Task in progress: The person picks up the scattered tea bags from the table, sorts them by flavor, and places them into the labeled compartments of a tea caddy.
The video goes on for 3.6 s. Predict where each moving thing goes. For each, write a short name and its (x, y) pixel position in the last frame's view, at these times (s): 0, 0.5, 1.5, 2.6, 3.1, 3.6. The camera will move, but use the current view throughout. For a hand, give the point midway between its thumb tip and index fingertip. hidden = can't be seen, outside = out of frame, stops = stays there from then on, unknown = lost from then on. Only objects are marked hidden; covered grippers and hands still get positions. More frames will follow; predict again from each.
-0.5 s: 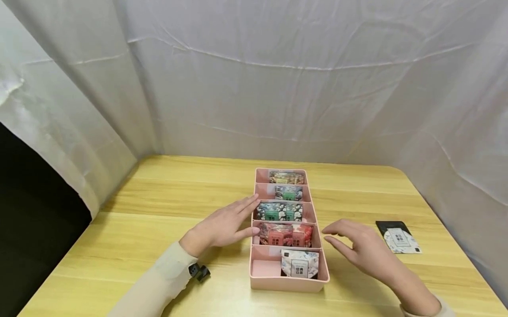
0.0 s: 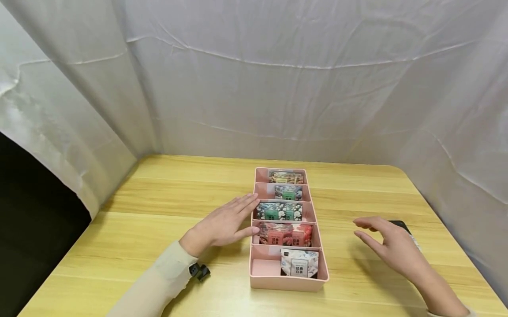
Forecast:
black and white tea bag: (402, 230) (394, 234) (394, 234) (356, 216) (328, 219) (301, 229)
right hand: (356, 228) (381, 225) (398, 232) (368, 203) (335, 200) (302, 212)

